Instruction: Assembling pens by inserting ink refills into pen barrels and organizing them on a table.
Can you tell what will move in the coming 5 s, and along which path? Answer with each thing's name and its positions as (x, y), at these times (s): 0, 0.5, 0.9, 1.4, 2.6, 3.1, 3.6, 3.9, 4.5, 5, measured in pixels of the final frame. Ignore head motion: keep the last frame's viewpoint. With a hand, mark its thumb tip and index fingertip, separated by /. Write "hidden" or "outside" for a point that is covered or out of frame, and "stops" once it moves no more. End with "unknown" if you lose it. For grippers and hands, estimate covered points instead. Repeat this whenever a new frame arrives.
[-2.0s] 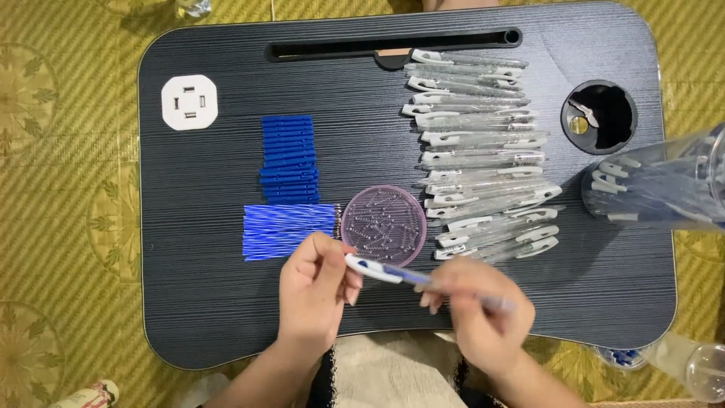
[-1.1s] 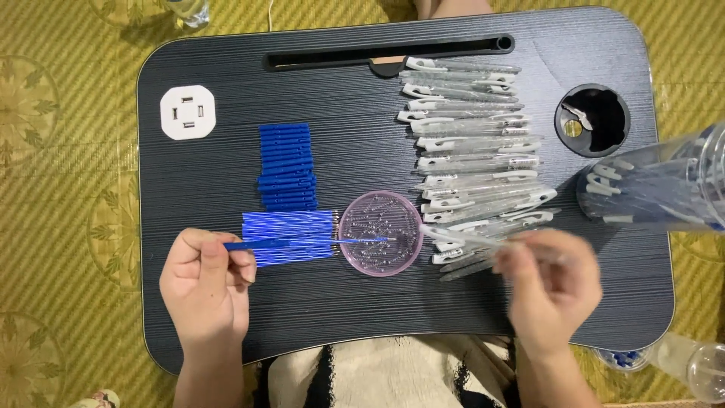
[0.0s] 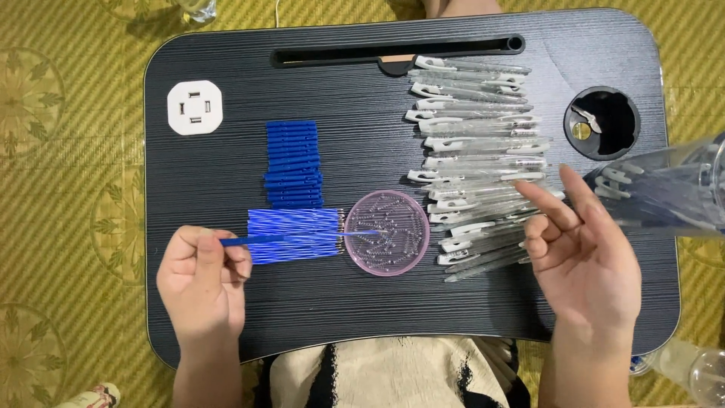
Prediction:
blue pen plunger: (252, 239) (241, 261) (241, 209) (293, 159) hidden hidden hidden hidden hidden hidden
blue ink refill: (328, 235) (302, 254) (335, 235) (283, 253) hidden hidden hidden hidden hidden hidden
clear pen barrel with white clip: hidden hidden hidden hidden hidden hidden (704, 336) (453, 380) (458, 285) (479, 275)
blue pen plunger: hidden hidden hidden hidden hidden hidden hidden (429, 348) (397, 286) (331, 256)
blue ink refill: hidden hidden hidden hidden hidden hidden hidden (460, 389) (473, 283) (428, 268)
left hand: (209, 236)/(217, 240) (209, 259)/(210, 263) (218, 234)/(208, 218) (267, 167)/(267, 158) (201, 135)/(223, 116) (200, 138)/(223, 121) (258, 222)/(279, 207) (411, 342)/(416, 321) (365, 289)/(362, 282) (289, 242)/(300, 252)
right hand: (591, 207)/(564, 172) (332, 280)/(322, 239) (376, 242)/(364, 216) (314, 259)/(308, 249) unknown

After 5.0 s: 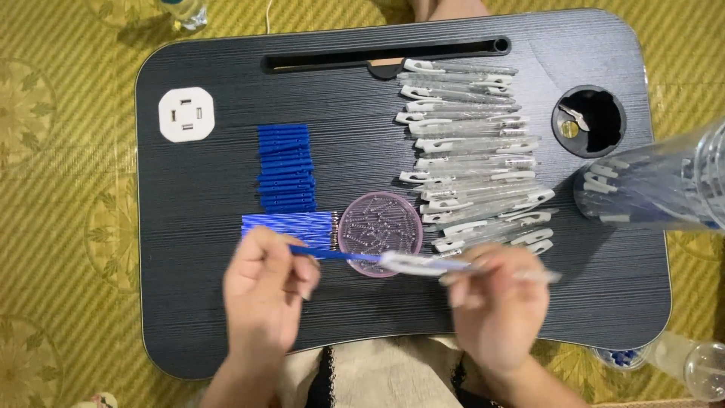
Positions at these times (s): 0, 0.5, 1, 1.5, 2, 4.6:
clear pen barrel with white clip: (467, 269) (492, 243) (484, 243) (447, 265) (462, 254) (492, 168)
blue pen plunger: (321, 254) (269, 188) (275, 154) (279, 153) hidden hidden
blue ink refill: (417, 263) (441, 240) (436, 241) (407, 264) (283, 239) hidden
left hand: (280, 242)/(290, 251) (246, 211)/(239, 197) (252, 166)/(247, 153) (360, 278)/(368, 256) (255, 257)/(262, 244) (334, 318)/(335, 296)
right hand: (490, 266)/(473, 268) (522, 238)/(508, 240) (512, 236)/(499, 239) (468, 263)/(453, 258) (457, 261)/(454, 250) (623, 332)/(647, 317)

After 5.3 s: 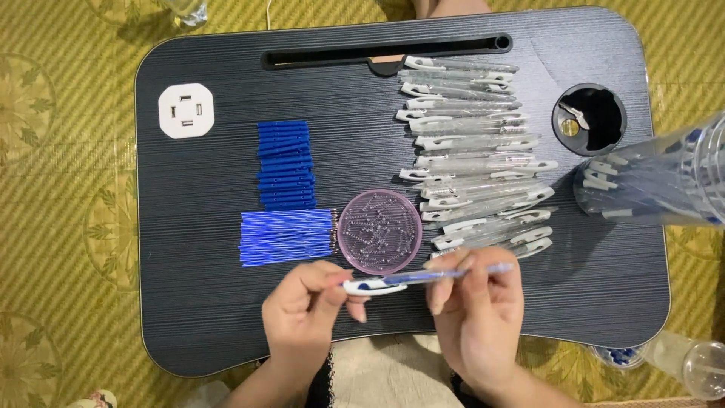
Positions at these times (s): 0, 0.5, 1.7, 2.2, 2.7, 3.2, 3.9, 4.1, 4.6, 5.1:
clear pen barrel with white clip: (428, 277) (506, 240) (376, 307) (389, 303) (390, 298) (368, 308) (484, 230) hidden hidden hidden
blue pen plunger: (374, 283) (238, 242) (212, 244) (277, 165) (285, 159) hidden hidden hidden hidden hidden
blue ink refill: (444, 274) (319, 229) (336, 255) (350, 262) (352, 259) (346, 260) (269, 216) stops
left hand: (342, 288)/(346, 283) (198, 246)/(208, 245) (183, 258)/(177, 249) (254, 175)/(252, 167) (251, 163)/(249, 152) (325, 288)/(324, 269) (277, 242)/(272, 218) (331, 265)/(321, 222) (485, 334)/(493, 273) (503, 310)/(503, 244)
right hand: (475, 275)/(470, 271) (562, 243)/(558, 240) (372, 293)/(350, 315) (386, 291)/(364, 310) (385, 289)/(362, 303) (359, 312)/(341, 322) (457, 241)/(459, 228) (468, 249)/(467, 222) (492, 276)/(527, 186) (486, 273)/(526, 183)

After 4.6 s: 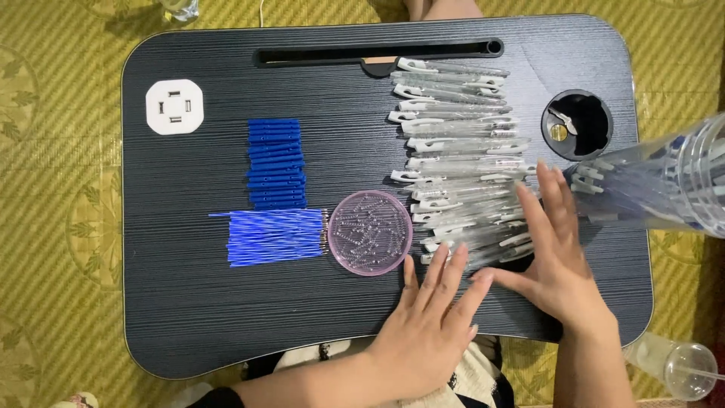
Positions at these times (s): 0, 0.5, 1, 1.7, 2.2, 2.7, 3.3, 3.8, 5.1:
left hand: (475, 332)/(484, 272) (493, 308)/(494, 243) (425, 148)/(409, 94) (440, 93)/(423, 64) (422, 80)/(405, 48) (420, 29)/(423, 17) (406, 39)/(423, 31) (425, 35)/(429, 37) (268, 238)/(290, 217)
right hand: (483, 275)/(518, 187) (476, 272)/(517, 184) (553, 163)/(562, 121) (540, 120)/(529, 90) (559, 77)/(550, 54) (491, 53)/(488, 31) (512, 48)/(496, 41) (477, 62)/(480, 45) unknown

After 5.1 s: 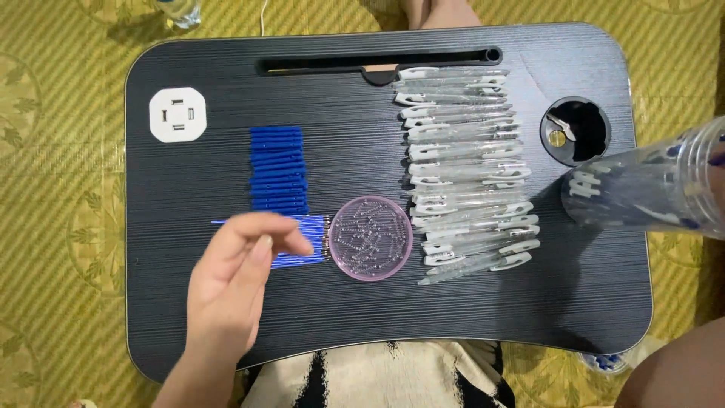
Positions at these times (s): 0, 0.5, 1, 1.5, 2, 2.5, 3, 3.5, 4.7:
clear pen barrel with white clip: hidden hidden (374, 384) (419, 312) (510, 266) (495, 266) (494, 267) (490, 266) (468, 266)
blue pen plunger: hidden hidden (367, 369) (370, 309) (269, 262) (256, 214) (283, 193) hidden hidden
blue ink refill: hidden hidden (380, 400) (434, 312) (451, 256) (437, 258) (438, 260) (435, 260) (311, 246)
left hand: (268, 247)/(290, 225) (369, 326)/(383, 303) (357, 342)/(357, 334) (343, 310)/(344, 303) (236, 257)/(242, 259) (230, 230)/(226, 216) (264, 204)/(263, 190) (175, 181)/(198, 154) (282, 257)/(289, 247)

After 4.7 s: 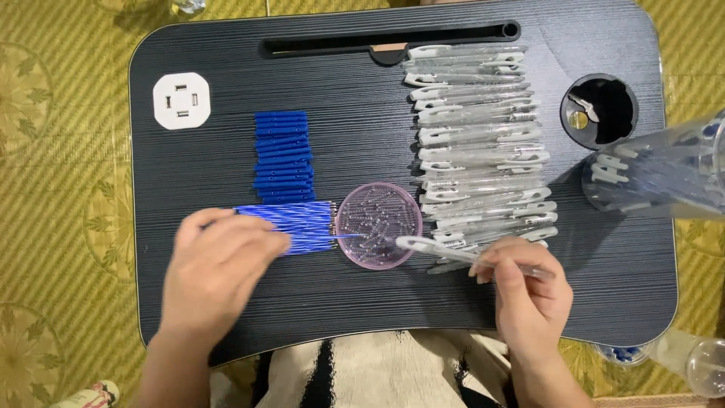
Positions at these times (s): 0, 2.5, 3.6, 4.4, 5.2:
clear pen barrel with white clip: hidden (488, 359) (429, 295) (487, 268) (476, 164)
blue pen plunger: hidden (459, 355) (374, 275) (262, 238) (258, 238)
blue ink refill: hidden hidden (438, 300) (352, 244) (350, 242)
left hand: (281, 248)/(288, 238) (332, 321)/(348, 306) (346, 262)/(357, 269) (217, 231)/(237, 233) (212, 232)/(234, 234)
right hand: (504, 260)/(497, 261) (436, 387)/(435, 369) (455, 319)/(433, 315) (502, 269)/(492, 257) (557, 149)/(530, 132)

